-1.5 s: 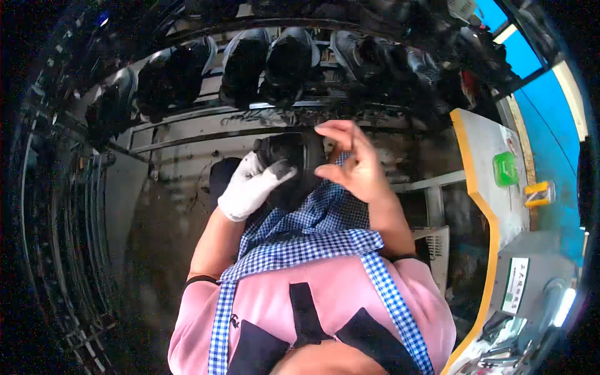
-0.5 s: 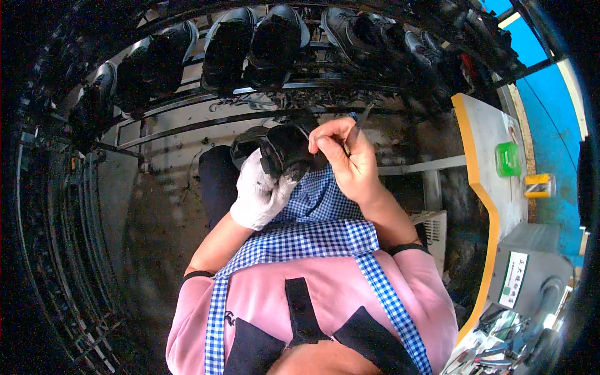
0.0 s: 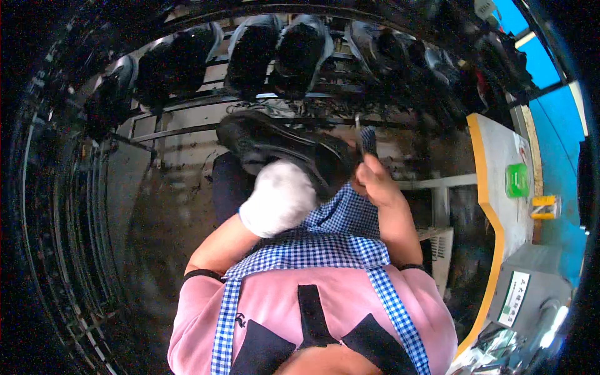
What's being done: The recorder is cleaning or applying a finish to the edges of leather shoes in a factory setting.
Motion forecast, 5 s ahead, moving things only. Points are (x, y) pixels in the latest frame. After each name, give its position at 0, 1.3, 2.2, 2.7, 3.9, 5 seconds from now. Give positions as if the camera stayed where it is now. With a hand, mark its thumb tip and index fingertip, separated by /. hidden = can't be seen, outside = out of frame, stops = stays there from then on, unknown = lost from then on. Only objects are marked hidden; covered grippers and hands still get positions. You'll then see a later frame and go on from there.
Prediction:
black leather shoe: (289, 152) (295, 184) (297, 188) (277, 145) (318, 154) (392, 125)
small metal blade tool: (358, 131) (317, 149) (344, 146) hidden hidden hidden
left hand: (301, 202)/(309, 192) (309, 178)/(300, 133) (314, 178)/(295, 138) (243, 119)/(229, 111) (275, 167)/(257, 100) (333, 187)/(329, 132)
right hand: (349, 166)/(333, 143) (353, 163)/(327, 150) (367, 159)/(352, 146) (337, 206)/(349, 158) (373, 210)/(363, 212) (345, 185)/(379, 148)

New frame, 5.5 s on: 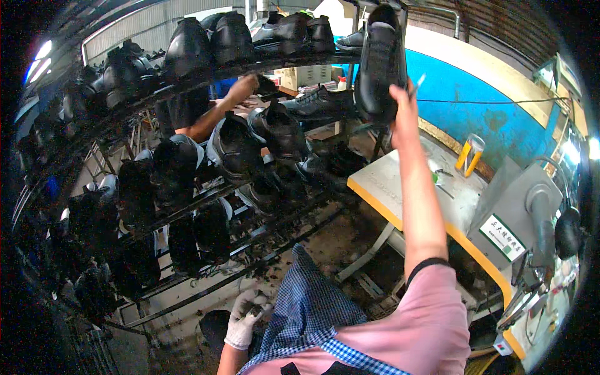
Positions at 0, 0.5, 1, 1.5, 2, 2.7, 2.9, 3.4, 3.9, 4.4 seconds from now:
black leather shoe: (380, 66) (381, 44) (381, 44) hidden hidden hidden hidden hidden hidden hidden
black leather shoe: (320, 35) (320, 35) (321, 34) (395, 67) (267, 282) (248, 298) (230, 314) (243, 321) (248, 321) (250, 319)
small metal blade tool: (417, 84) (370, 55) (329, 36) (338, 127) (340, 229) (296, 261) (281, 271) (241, 296) (247, 301) (248, 296)
left hand: (260, 311)/(255, 295) (255, 317)/(251, 307) (255, 318)/(252, 308) (258, 316)/(257, 306) (218, 298)/(199, 277) (221, 310)/(196, 290) (224, 306)/(200, 287) (245, 313)/(226, 290) (253, 315)/(235, 292) (252, 314)/(237, 291)
right hand: (393, 87)/(399, 74) (385, 55)/(378, 58) (307, 52)/(335, 33) (421, 117)/(432, 101) (333, 267)/(318, 244) (311, 283)/(303, 272) (296, 287)/(286, 273) (269, 293)/(245, 292) (277, 296)/(251, 297) (277, 291)/(256, 291)

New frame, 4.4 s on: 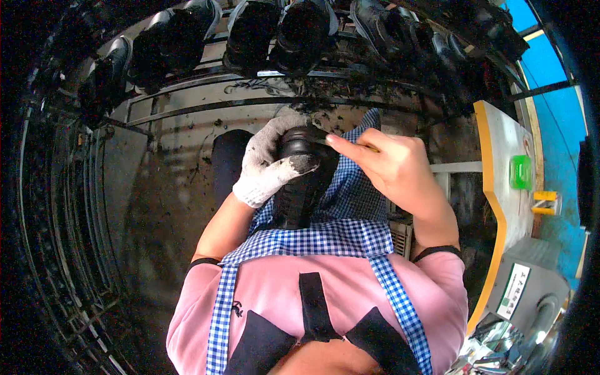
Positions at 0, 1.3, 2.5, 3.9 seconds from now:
black leather shoe: (305, 174) (337, 130) (316, 129) (361, 145)
small metal blade tool: (321, 140) (394, 116) hidden hidden
left hand: (311, 169)/(302, 123) (270, 136)/(271, 123) (313, 150)/(316, 129) (325, 175)/(333, 156)
right hand: (362, 156)/(338, 140) (346, 155)/(375, 104) (349, 151)/(349, 131) (336, 183)/(356, 128)

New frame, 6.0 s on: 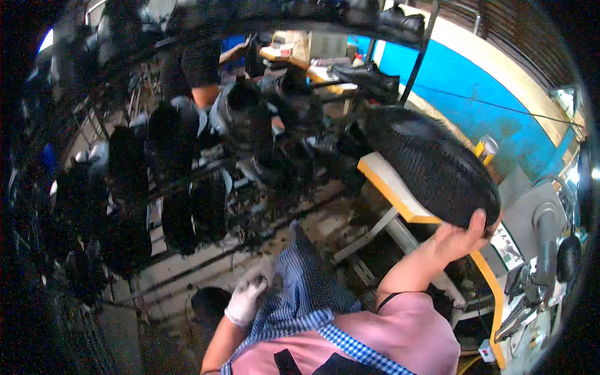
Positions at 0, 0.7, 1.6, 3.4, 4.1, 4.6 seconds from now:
black leather shoe: (431, 167) (253, 256) (219, 274) (410, 126) (401, 17) (402, 20)
left hand: (263, 285)/(266, 266) (249, 300)/(250, 293) (222, 283)/(231, 276) (273, 304)/(278, 281) (250, 298)/(250, 288) (253, 301)/(255, 291)
right hand: (476, 208)/(492, 189) (267, 270)/(260, 256) (264, 285)/(245, 277) (383, 194)/(396, 184) (406, 26)/(410, 28) (322, 0)/outside

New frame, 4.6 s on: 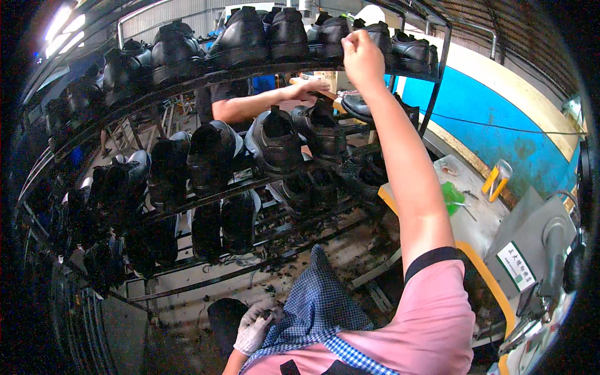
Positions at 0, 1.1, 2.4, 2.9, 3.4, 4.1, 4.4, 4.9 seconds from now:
black leather shoe: (330, 37) (388, 195) (268, 293) (256, 301) (267, 301) (262, 289) (263, 289) (253, 296)
small metal blade tool: hidden hidden (316, 255) (292, 290) hidden hidden hidden hidden
left hand: (269, 315)/(271, 306) (247, 311)/(243, 294) (276, 301)/(277, 287) (290, 306)/(280, 302) (306, 300)/(291, 300) (297, 312)/(293, 306) (301, 323)/(303, 313) (243, 291)/(218, 274)
right hand: (341, 42)/(351, 41) (458, 219)/(465, 184) (288, 275)/(290, 274) (296, 282)/(294, 276) (308, 287)/(316, 286) (312, 285)/(301, 285) (318, 289)/(302, 299) (312, 281)/(306, 289)

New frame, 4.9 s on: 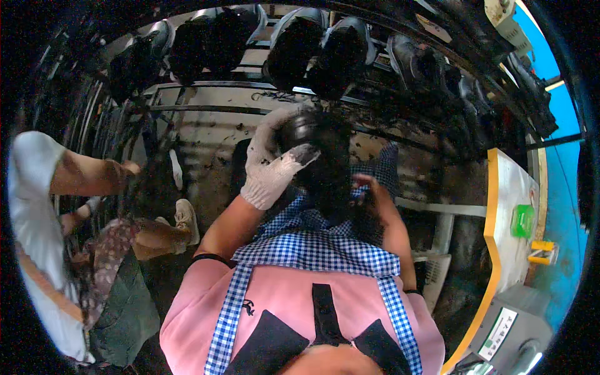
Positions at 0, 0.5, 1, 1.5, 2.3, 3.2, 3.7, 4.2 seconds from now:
black leather shoe: (321, 161) (326, 191) (325, 195) (326, 194) (315, 185) (336, 151) (467, 122) hidden
small metal blade tool: hidden (351, 161) (351, 166) (362, 170) (374, 161) (423, 178) hidden hidden
left hand: (311, 148)/(288, 108) (333, 182)/(331, 135) (336, 186)/(335, 143) (336, 186)/(336, 145) (315, 173)/(319, 135) (244, 113)/(265, 100) (267, 127)/(277, 113) (294, 157)/(299, 144)
right hand: (376, 178)/(359, 180) (379, 184)/(364, 166) (380, 187)/(363, 170) (395, 189)/(377, 173) (387, 183)/(382, 160) (383, 205)/(391, 176) (492, 219)/(490, 197) unknown

